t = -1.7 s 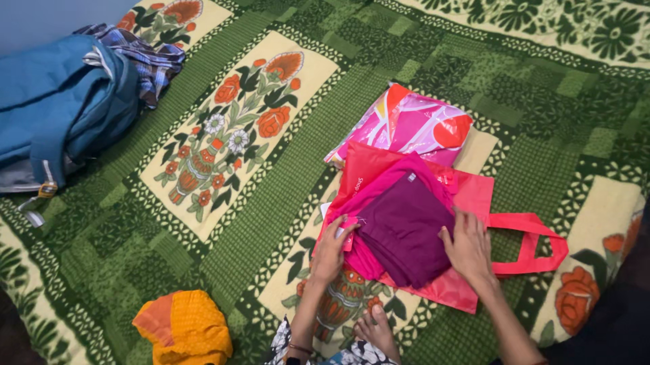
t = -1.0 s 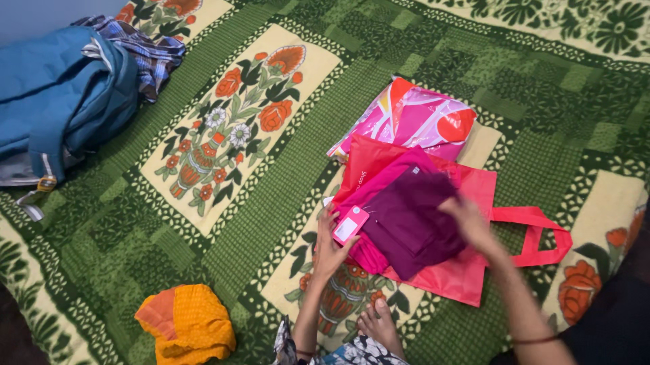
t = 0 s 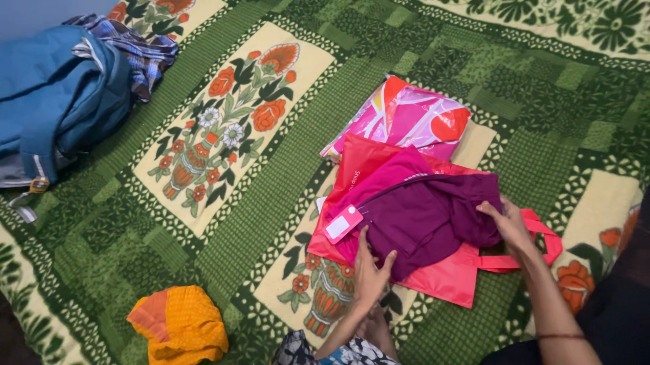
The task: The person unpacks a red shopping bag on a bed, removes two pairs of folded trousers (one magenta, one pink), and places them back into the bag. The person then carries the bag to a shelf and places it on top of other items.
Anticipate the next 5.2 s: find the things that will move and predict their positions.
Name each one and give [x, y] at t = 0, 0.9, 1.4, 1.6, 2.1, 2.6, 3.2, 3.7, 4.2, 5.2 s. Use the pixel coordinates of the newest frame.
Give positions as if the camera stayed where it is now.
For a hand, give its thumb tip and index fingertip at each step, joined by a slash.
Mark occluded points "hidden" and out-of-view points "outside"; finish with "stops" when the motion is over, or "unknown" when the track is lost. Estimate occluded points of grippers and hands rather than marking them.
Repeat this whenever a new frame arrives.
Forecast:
dark magenta trousers: [425, 219] [403, 223] [404, 220] [404, 220] [405, 219] [403, 219] [394, 222] [398, 223] [369, 223] [375, 224]
left hand: [396, 253]/[363, 226] [322, 238]/[315, 210] [318, 237]/[318, 219] [338, 225]/[328, 213] [403, 225]/[389, 209] [452, 278]/[457, 243] [386, 258]/[387, 221] [318, 229]/[331, 217] [241, 241]/[237, 219] [346, 220]/[333, 195]
right hand: [482, 203]/[479, 195] [492, 220]/[487, 208] [493, 215]/[486, 214] [495, 213]/[486, 215] [489, 214]/[485, 213] [445, 235]/[444, 233] [464, 219]/[486, 208] [453, 235]/[486, 212] [457, 234]/[488, 212] [469, 234]/[499, 212]

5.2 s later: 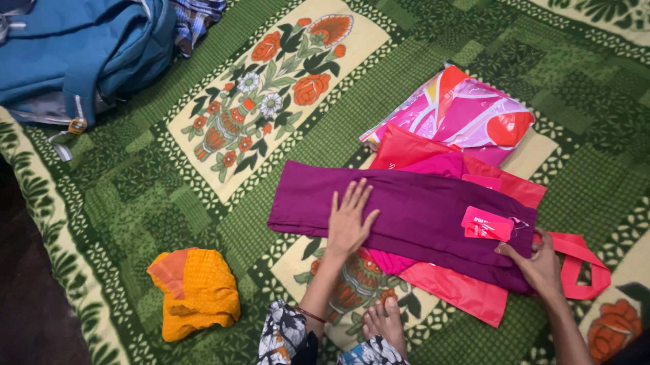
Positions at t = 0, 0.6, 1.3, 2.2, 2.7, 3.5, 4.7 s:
dark magenta trousers: [404, 220] [403, 220] [421, 224] [432, 223] [429, 223] [412, 214] [398, 217]
left hand: [377, 212]/[368, 184] [312, 194]/[299, 173] [319, 182]/[317, 171] [427, 247]/[430, 220] [422, 253]/[429, 227] [423, 265]/[424, 235] [413, 263]/[421, 243]
right hand: [501, 247]/[537, 229] [501, 249]/[534, 231] [497, 250]/[531, 231] [490, 249]/[524, 232] [488, 248]/[525, 230] [427, 206]/[444, 182] [415, 218]/[444, 206]

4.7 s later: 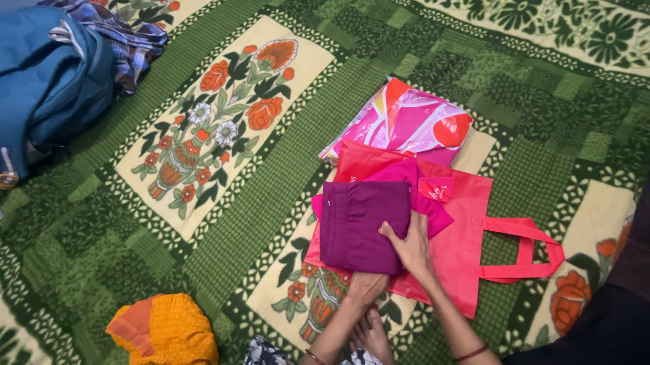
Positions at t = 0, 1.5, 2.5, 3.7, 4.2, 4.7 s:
dark magenta trousers: [366, 225] [499, 222] stops
bright pink trousers: [418, 203] [375, 211] [365, 217] [314, 229] [377, 225] [385, 231]
left hand: [386, 268]/[391, 248] [348, 246]/[351, 213] [303, 198]/[292, 187] [235, 219]/[222, 203] [229, 222]/[217, 207] [233, 225]/[221, 213]
right hand: [381, 225]/[407, 209] [388, 239]/[409, 210] [393, 266]/[396, 244] [366, 214]/[369, 206] [554, 217]/[550, 205] [563, 229]/[561, 219]

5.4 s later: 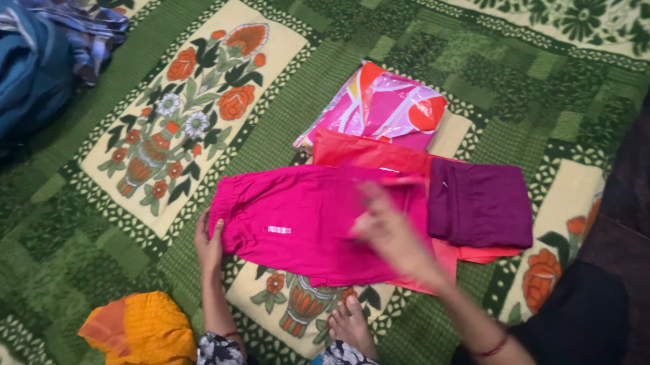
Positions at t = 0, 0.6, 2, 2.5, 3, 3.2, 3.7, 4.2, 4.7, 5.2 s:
left hand: [220, 221]/[209, 208] [219, 215]/[208, 204] [326, 224]/[310, 194] [285, 199]/[283, 193] [228, 209]/[222, 206] [201, 207]/[201, 199] [207, 217]/[194, 208] [210, 206]/[210, 185] [307, 227]/[333, 199] [198, 229]/[204, 196]
right hand: [358, 224]/[361, 185] [343, 283]/[338, 268] [381, 253]/[398, 223] [380, 264]/[399, 223] [402, 253]/[401, 234] [434, 244]/[427, 234] [434, 256]/[428, 238] [418, 250]/[417, 241] stops

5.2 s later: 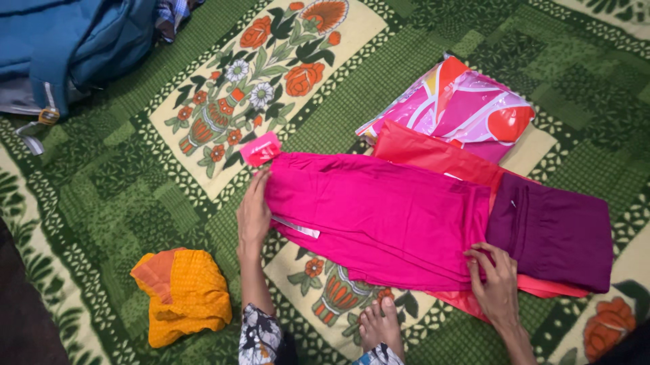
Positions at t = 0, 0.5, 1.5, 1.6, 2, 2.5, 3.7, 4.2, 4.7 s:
bright pink trousers: [378, 218] [378, 219] [379, 220] [378, 220] [414, 221] [413, 223] [421, 227] [415, 227] [392, 208]
left hand: [256, 199]/[267, 169] [282, 199]/[287, 173] [274, 211]/[243, 200] [278, 206]/[253, 198] [357, 212]/[351, 189] [408, 229]/[397, 209] [395, 226]/[396, 199] [398, 229]/[400, 202] [387, 240]/[386, 223]
right hand: [471, 261]/[469, 252] [469, 261]/[468, 251] [469, 261]/[467, 252] [469, 262]/[466, 253] [469, 264]/[467, 254] [476, 262]/[475, 254] [507, 255]/[518, 264] [477, 242]/[491, 219] [340, 251]/[333, 232]

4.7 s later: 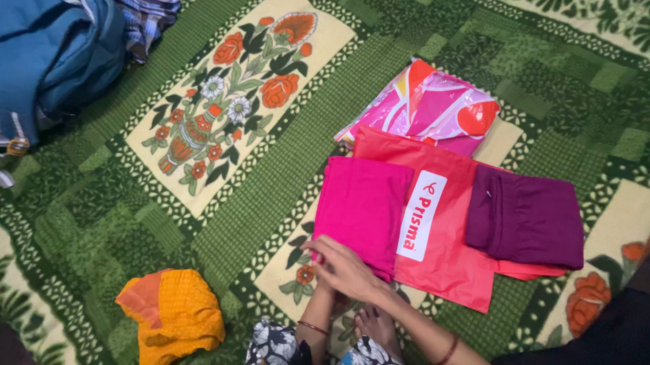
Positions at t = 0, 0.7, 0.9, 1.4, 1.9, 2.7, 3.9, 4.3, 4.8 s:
dark magenta trousers: [525, 218] [525, 218] [525, 218] [525, 218] [514, 224] [536, 218] [408, 225] [407, 226] [399, 227]
bright pink trousers: [362, 215] [357, 221] [357, 220] [391, 221] [423, 241] [422, 249] [407, 288] stops
left hand: [364, 246]/[360, 230] [286, 232]/[288, 222] [314, 229]/[302, 216] [337, 238]/[328, 199] [379, 262]/[367, 233] [381, 261]/[371, 231] [363, 258]/[358, 240] [352, 241]/[350, 240] [351, 245]/[356, 243]
right hand: [316, 265]/[306, 247] [384, 247]/[395, 227] [367, 245]/[393, 220] [394, 236]/[398, 200] [476, 254]/[496, 215] [540, 222]/[547, 201] [448, 253]/[461, 232] [438, 242]/[455, 220] [421, 261]/[424, 242]

